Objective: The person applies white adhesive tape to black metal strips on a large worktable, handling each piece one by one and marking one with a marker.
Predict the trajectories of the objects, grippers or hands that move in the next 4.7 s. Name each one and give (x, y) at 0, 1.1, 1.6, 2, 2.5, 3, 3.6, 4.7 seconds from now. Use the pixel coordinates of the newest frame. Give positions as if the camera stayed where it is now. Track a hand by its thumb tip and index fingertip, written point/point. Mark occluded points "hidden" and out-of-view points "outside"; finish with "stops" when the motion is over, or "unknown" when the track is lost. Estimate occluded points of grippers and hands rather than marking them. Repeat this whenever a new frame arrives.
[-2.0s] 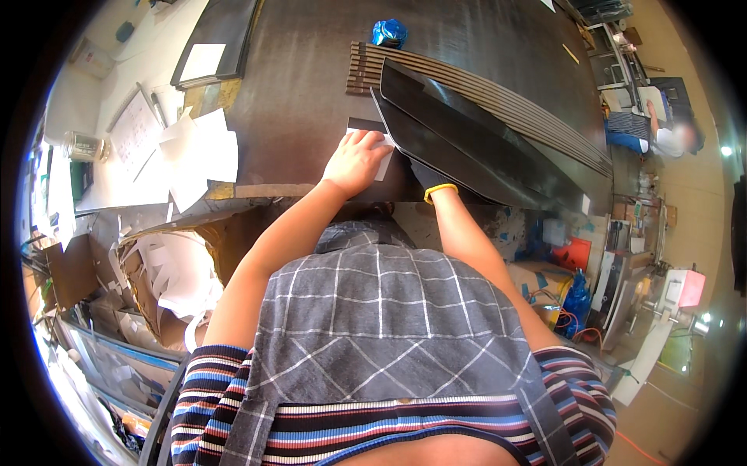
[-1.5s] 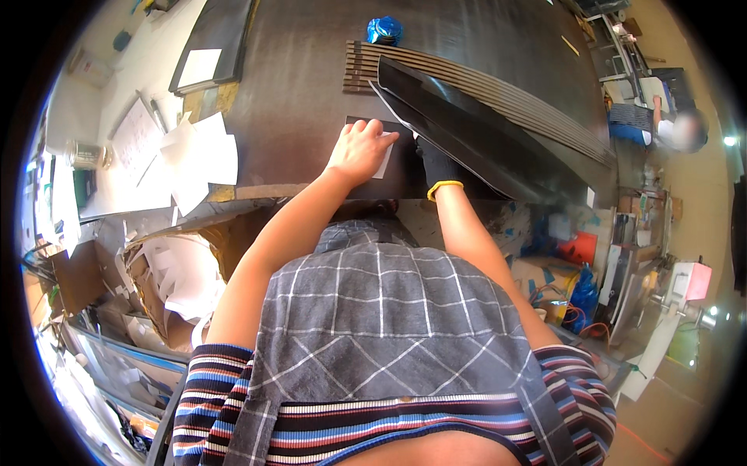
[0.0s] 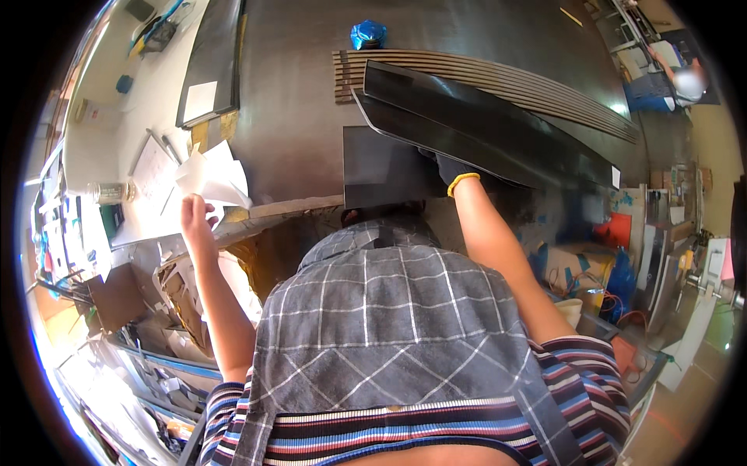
white paper slip: hidden (377, 160) (377, 160) (377, 160) (378, 162) (376, 162) (376, 160) (205, 190)
left hand: (202, 198)/(207, 197) (373, 96)/(401, 122) (416, 134)/(421, 143) (386, 175)/(401, 164) (381, 198)/(391, 181) (378, 197)/(390, 181) (378, 195)/(388, 176) (203, 205)/(187, 205)
right hand: (439, 127)/(441, 125) (417, 207)/(415, 202) (399, 162)/(407, 156) (412, 160)/(420, 151) (417, 139)/(422, 130) (412, 139)/(417, 135) (407, 144)/(412, 137) (390, 168)/(395, 160)

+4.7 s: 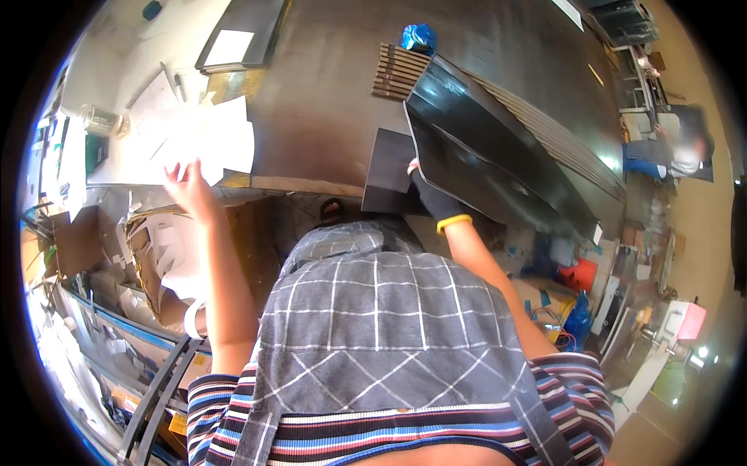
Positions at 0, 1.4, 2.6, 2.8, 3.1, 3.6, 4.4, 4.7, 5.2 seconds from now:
stack of long black strips: (504, 157) (516, 175) (510, 201) (527, 201) (550, 205) (569, 200) (545, 190) (569, 198) (569, 198)
left hand: (201, 157)/(183, 153) (379, 85)/(364, 81) (323, 173)/(312, 152) (364, 177)/(356, 155) (448, 194)/(441, 173) (487, 204)/(478, 184) (359, 160)/(350, 146) (216, 154)/(185, 158) (218, 128)/(188, 110)
right hand: (405, 172)/(411, 165) (533, 206)/(525, 207) (531, 226)/(521, 229) (542, 225)/(536, 229) (563, 222)/(559, 226) (582, 216)/(577, 221) (578, 220)/(572, 226) (497, 188)/(490, 188) (258, 139)/(268, 148)

